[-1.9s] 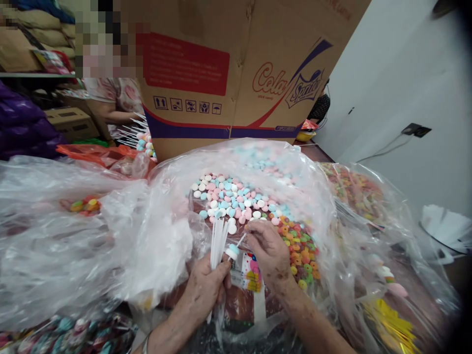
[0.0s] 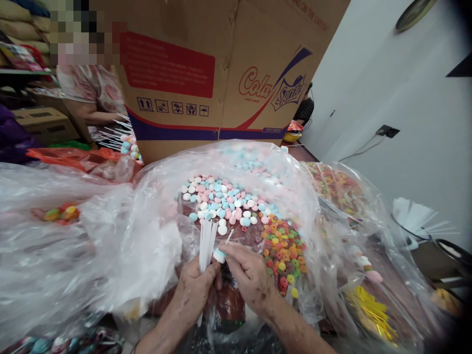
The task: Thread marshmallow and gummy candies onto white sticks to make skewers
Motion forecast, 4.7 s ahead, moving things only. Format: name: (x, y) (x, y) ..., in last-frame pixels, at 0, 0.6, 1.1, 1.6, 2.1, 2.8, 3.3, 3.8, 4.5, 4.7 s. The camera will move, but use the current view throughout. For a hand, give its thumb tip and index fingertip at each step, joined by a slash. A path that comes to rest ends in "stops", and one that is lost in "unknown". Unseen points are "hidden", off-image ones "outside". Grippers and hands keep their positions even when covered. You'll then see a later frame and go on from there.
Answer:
orange gummy ring: (233, 240) (227, 244) (228, 243) (229, 244) (228, 244) (225, 244) (226, 245) stops
blue and white marshmallow: hidden hidden hidden hidden (237, 226) (228, 232) (220, 244) (230, 241) stops
left hand: (224, 259)/(218, 279) (225, 258)/(218, 277) (224, 259)/(220, 274) (224, 261)/(220, 273) (223, 260)/(221, 270) (226, 257)/(218, 270) (224, 257)/(218, 279) (227, 257)/(219, 281) (225, 259)/(219, 280) (224, 260)/(221, 277)
right hand: (229, 260)/(214, 253) (253, 227)/(248, 226) (257, 223)/(251, 222) (249, 219)/(245, 215) (238, 227)/(233, 219) (235, 235)/(223, 224) (224, 250)/(210, 237) (261, 224)/(257, 227) (255, 218)/(250, 217) (246, 226)/(244, 224)

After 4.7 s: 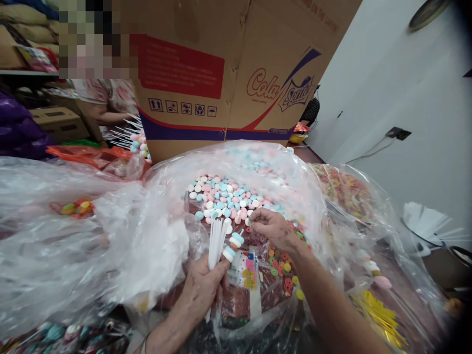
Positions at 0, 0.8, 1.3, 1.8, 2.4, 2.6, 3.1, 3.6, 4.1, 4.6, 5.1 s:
green gummy ring: (249, 221) (243, 233) (239, 241) (240, 231) (238, 229) (238, 229) (237, 229) (239, 228) (240, 230) (240, 231) hidden
pink and white marshmallow: hidden hidden hidden hidden hidden hidden hidden hidden (250, 218) (247, 221) (242, 222)
left hand: (230, 258)/(226, 275) (231, 257)/(227, 273) (232, 257)/(227, 274) (229, 259)/(224, 271) (227, 258)/(223, 273) (228, 258)/(223, 272) (228, 257)/(223, 267) stops
right hand: (251, 225)/(249, 223) (243, 237)/(241, 232) (243, 234)/(237, 228) (252, 224)/(252, 224) (253, 212)/(247, 214) (248, 215)/(241, 217) (245, 218)/(242, 222) (244, 220)/(239, 221) (250, 217)/(250, 215) (247, 221)/(244, 214) (244, 225)/(237, 216)

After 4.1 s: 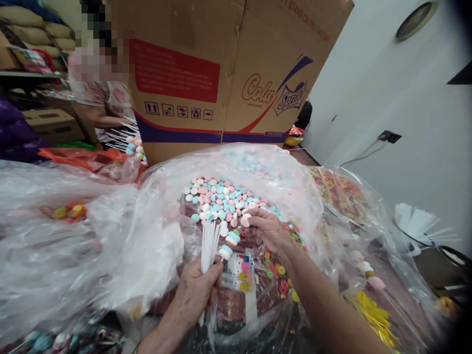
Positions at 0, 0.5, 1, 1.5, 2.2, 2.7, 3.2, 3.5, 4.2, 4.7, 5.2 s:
skewer with blue marshmallow: (226, 253) (226, 253) (223, 252) (221, 253) (224, 253) (292, 243) (322, 252) (339, 258) (380, 271) stops
blue and white marshmallow: (232, 239) (233, 239) (229, 238) (227, 241) (229, 241) (286, 226) hidden hidden hidden hidden hidden
pink and white marshmallow: (246, 220) (242, 223) (237, 225) (230, 230) (235, 229) (292, 211) (388, 259) (385, 260) (371, 261) stops
left hand: (226, 261)/(221, 269) (227, 261)/(221, 267) (222, 259)/(218, 268) (225, 259)/(216, 270) (227, 258)/(223, 283) unknown
right hand: (246, 219)/(246, 217) (242, 223)/(240, 216) (240, 227)/(234, 219) (237, 237)/(224, 227) (249, 229)/(242, 213) (287, 226)/(279, 213) (387, 260)/(387, 265) (362, 230)/(355, 219) (229, 249)/(230, 257) (230, 232)/(224, 227) (245, 217)/(240, 215)

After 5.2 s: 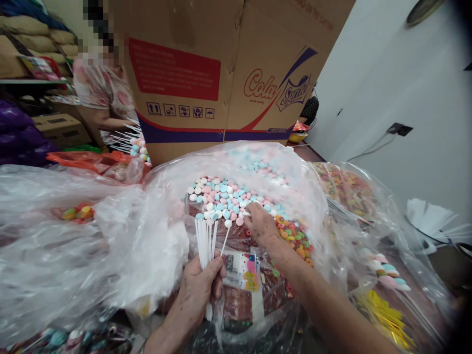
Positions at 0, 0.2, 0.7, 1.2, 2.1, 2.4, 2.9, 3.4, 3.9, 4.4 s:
bundle of white sticks: (206, 244) (206, 244) (208, 244) (209, 244) (216, 245) stops
white skewer stick: (223, 246) (224, 246) (225, 246) (227, 246) (232, 251) stops
pink and white marshmallow: hidden hidden hidden (242, 223) (245, 223) (243, 224) (236, 227) (230, 247) stops
left hand: (223, 254)/(222, 268) (224, 254)/(223, 270) (225, 256)/(222, 270) (226, 256)/(223, 271) (231, 260)/(227, 272) (231, 261)/(227, 270) (227, 259)/(222, 264) stops
right hand: (249, 215)/(244, 214) (242, 220)/(239, 220) (237, 223)/(233, 224) (244, 223)/(238, 222) (244, 222)/(240, 217) (243, 223)/(238, 217) (240, 232)/(229, 222) (255, 232)/(246, 228) (267, 233)/(260, 232) (264, 238)/(261, 244)

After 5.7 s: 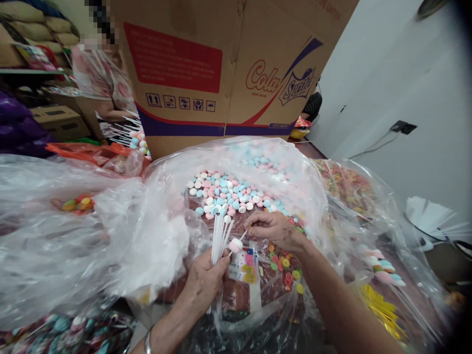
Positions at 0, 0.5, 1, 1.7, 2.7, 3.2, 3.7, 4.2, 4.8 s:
orange gummy ring: (247, 231) (238, 238) (239, 237) (239, 236) (238, 235) (238, 235) (236, 235) (235, 237) (234, 240)
pink and white marshmallow: hidden hidden hidden hidden (247, 221) (245, 222) (240, 227) (230, 239) (237, 233)
right hand: (248, 231)/(245, 230) (239, 242)/(236, 241) (249, 204)/(245, 207) (242, 214)/(240, 215) (247, 222)/(251, 216) (244, 223)/(245, 219) (240, 226)/(232, 220) (233, 242)/(220, 232) (271, 226)/(264, 224)

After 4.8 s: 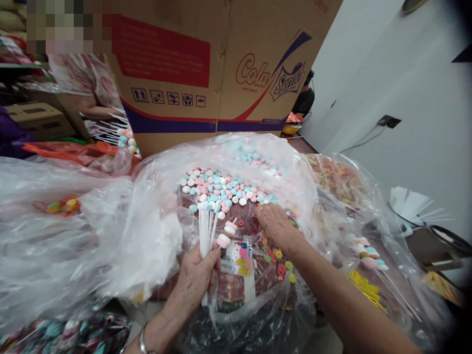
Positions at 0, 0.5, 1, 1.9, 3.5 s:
right hand: (264, 220)/(257, 219) (267, 219)/(260, 215) (243, 214)/(246, 214) (256, 217)/(256, 222) (239, 223)/(237, 219)

